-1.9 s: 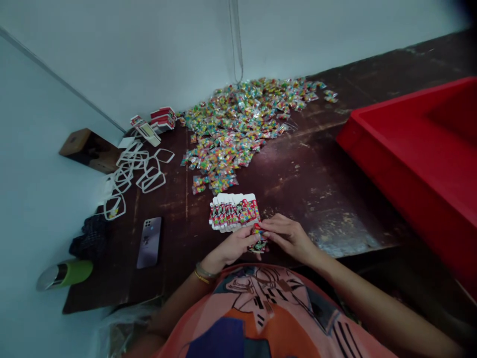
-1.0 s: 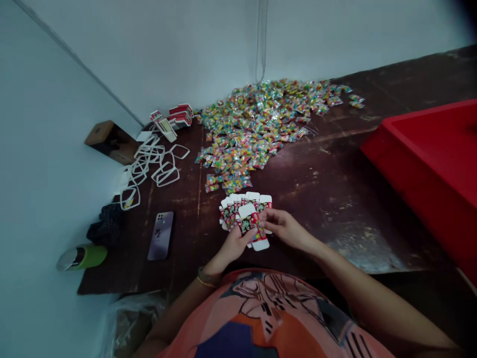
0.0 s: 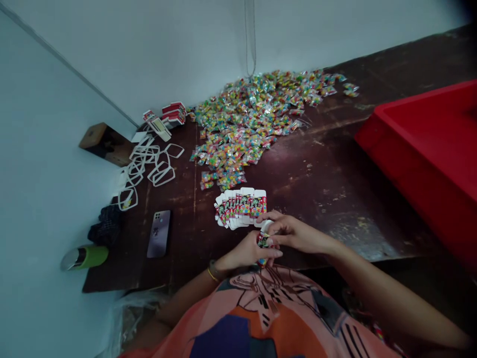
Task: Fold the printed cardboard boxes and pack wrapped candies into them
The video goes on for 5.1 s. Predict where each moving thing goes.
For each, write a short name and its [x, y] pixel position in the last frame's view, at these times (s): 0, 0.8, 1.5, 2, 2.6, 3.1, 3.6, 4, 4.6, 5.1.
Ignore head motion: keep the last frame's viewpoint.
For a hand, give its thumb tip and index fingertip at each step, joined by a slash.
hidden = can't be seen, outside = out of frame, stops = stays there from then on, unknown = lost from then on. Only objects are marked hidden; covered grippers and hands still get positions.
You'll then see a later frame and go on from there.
printed cardboard candy box: [265, 245] [266, 252] [265, 255] [262, 257] [235, 251] [265, 228] [262, 232] [260, 231] [262, 230] [258, 232]
wrapped candy packet: hidden hidden hidden hidden [246, 170] [270, 214] hidden hidden hidden hidden
left hand: [281, 256]/[274, 254] [261, 246]/[259, 236] [263, 254]/[268, 236] [266, 261]/[271, 237] [236, 260]/[240, 252] [271, 233]/[270, 216] [269, 236]/[269, 227] [268, 235]/[268, 228] [259, 229]/[266, 223] [261, 230]/[266, 219]
right hand: [267, 242]/[272, 248] [271, 242]/[271, 242] [264, 249]/[263, 251] [271, 258]/[256, 254] [250, 179]/[245, 175] [272, 213]/[276, 212] [269, 223]/[270, 227] [269, 229]/[264, 230] [264, 229]/[258, 224] [262, 223]/[253, 219]

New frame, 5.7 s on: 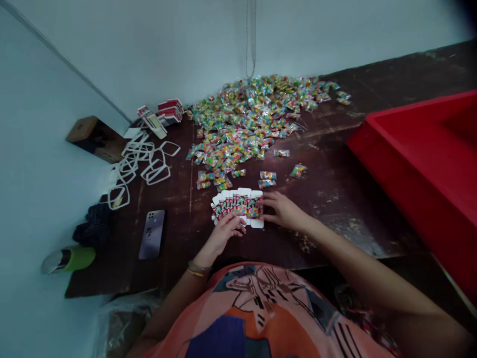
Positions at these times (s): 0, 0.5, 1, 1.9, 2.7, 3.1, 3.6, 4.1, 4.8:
printed cardboard candy box: [255, 209] [246, 228] [258, 239] [256, 251] [258, 256] [255, 257] [246, 255] [245, 234] [258, 240]
wrapped candy packet: [299, 171] [299, 171] [299, 171] [299, 171] [299, 171] [299, 171] [295, 172] [287, 240] [263, 217]
left hand: [239, 220]/[242, 217] [261, 236]/[260, 229] [267, 240]/[261, 235] [269, 265]/[262, 259] [257, 250]/[256, 233] [253, 255]/[260, 239] [249, 256]/[252, 245] [251, 234]/[253, 231] [266, 245]/[263, 235]
right hand: [268, 223]/[262, 214] [253, 227]/[250, 224] [267, 233]/[267, 228] [261, 255]/[266, 258] [261, 251]/[258, 246] [255, 248]/[249, 248] [283, 180]/[279, 172] [292, 247]/[287, 232] [268, 213]/[267, 216]

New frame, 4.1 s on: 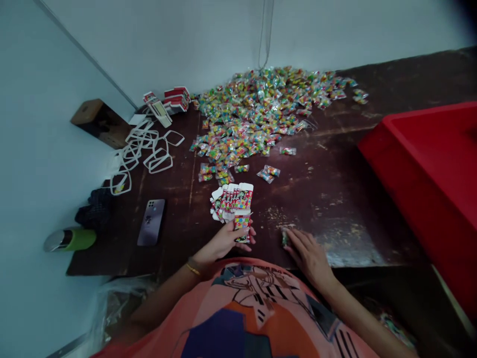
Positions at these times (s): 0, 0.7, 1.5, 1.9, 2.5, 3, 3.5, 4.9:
printed cardboard candy box: [242, 229] [254, 235] [251, 232] [252, 237] [254, 234] [248, 228] hidden hidden
printed cardboard candy box: [244, 199] [244, 199] [244, 199] [244, 199] [244, 199] [244, 199] [244, 199] [259, 241]
wrapped candy packet: [285, 238] [262, 215] hidden hidden hidden hidden hidden hidden
left hand: [249, 229]/[250, 226] [262, 241]/[260, 231] [260, 244]/[259, 229] [252, 227]/[261, 232] [254, 227]/[263, 228] [249, 226]/[255, 219] [230, 209]/[235, 208] [263, 238]/[256, 225]
right hand: [289, 245]/[285, 230] [268, 210]/[266, 213] [259, 227]/[258, 229] [262, 223]/[257, 223] [259, 230]/[254, 224] [253, 222]/[244, 217] [260, 224]/[259, 212] [268, 236]/[268, 227]

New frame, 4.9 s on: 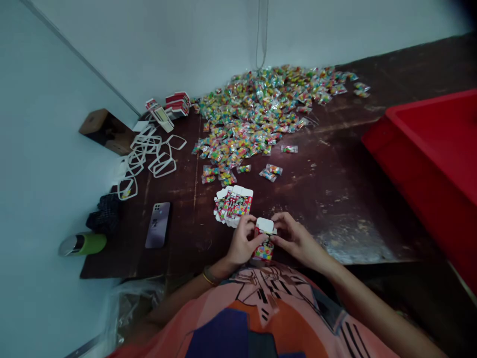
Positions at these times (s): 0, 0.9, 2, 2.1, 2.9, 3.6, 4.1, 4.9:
printed cardboard candy box: [264, 241] [256, 255] [245, 224] [251, 226] [254, 230] [251, 229] [281, 243] hidden
printed cardboard candy box: [243, 205] [243, 205] [243, 205] [243, 205] [243, 205] [243, 205] [243, 205] [225, 205]
wrapped candy packet: [274, 169] [274, 169] [278, 207] [279, 211] stops
wrapped candy packet: [268, 175] [268, 175] [269, 215] [263, 225] hidden hidden hidden hidden
left hand: [268, 238]/[261, 225] [252, 254]/[262, 231] [249, 226]/[251, 219] [257, 230]/[257, 219] [264, 233]/[263, 223] [255, 223]/[265, 219] [262, 232]/[269, 223] [240, 222]/[237, 207]
right hand: [272, 235]/[273, 226] [262, 250]/[250, 247] [272, 220]/[262, 213] [268, 226]/[261, 223] [257, 218]/[256, 221] [259, 223]/[251, 224] [289, 236]/[280, 233] [241, 211]/[239, 210]

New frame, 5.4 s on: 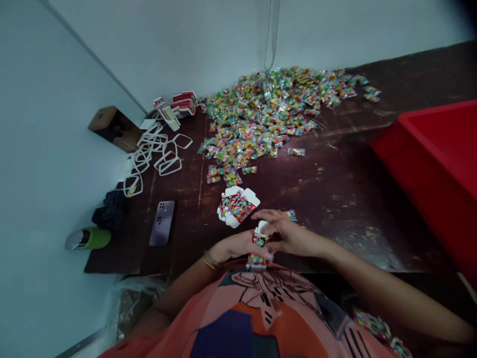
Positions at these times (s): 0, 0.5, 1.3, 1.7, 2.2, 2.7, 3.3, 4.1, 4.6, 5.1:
printed cardboard candy box: [260, 246] [270, 244] [262, 259] [252, 254] [273, 234] [273, 238] [271, 237] [287, 248] hidden hidden
left hand: [273, 259]/[271, 254] [269, 244]/[260, 226] [263, 257]/[267, 233] [251, 255]/[258, 237] [272, 244]/[270, 234] [276, 239]/[280, 235] [271, 230]/[282, 225] [274, 234]/[278, 227] [243, 207]/[241, 211] [256, 225]/[256, 219]
right hand: [265, 245]/[265, 243] [279, 236]/[278, 233] [268, 251]/[257, 250] [289, 224]/[281, 214] [283, 218]/[287, 219] [284, 231]/[276, 229] [278, 226]/[268, 225] [302, 241]/[291, 234] [266, 217]/[262, 205] [256, 214]/[255, 213]

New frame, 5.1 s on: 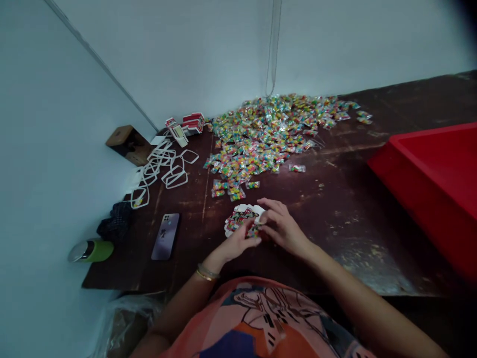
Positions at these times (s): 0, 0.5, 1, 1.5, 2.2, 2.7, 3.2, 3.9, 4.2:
printed cardboard candy box: [253, 229] [270, 244] [276, 267] [271, 273] [242, 259] [273, 248] [290, 248] [278, 247] [276, 246]
wrapped candy packet: [297, 168] [297, 168] [297, 168] [297, 168] [288, 185] [281, 233] hidden hidden hidden
left hand: [261, 239]/[261, 234] [277, 245]/[271, 245] [272, 264]/[273, 259] [269, 269]/[276, 248] [242, 266]/[246, 256] [279, 256]/[277, 242] [279, 238]/[281, 237] [278, 244]/[282, 242] [273, 244]/[279, 239]
right hand: [260, 228]/[260, 227] [274, 240]/[273, 237] [285, 261]/[281, 258] [272, 262]/[265, 263] [293, 186]/[288, 181] [275, 232]/[278, 233] [291, 237]/[285, 232] [285, 247]/[277, 248] [280, 240]/[269, 234]

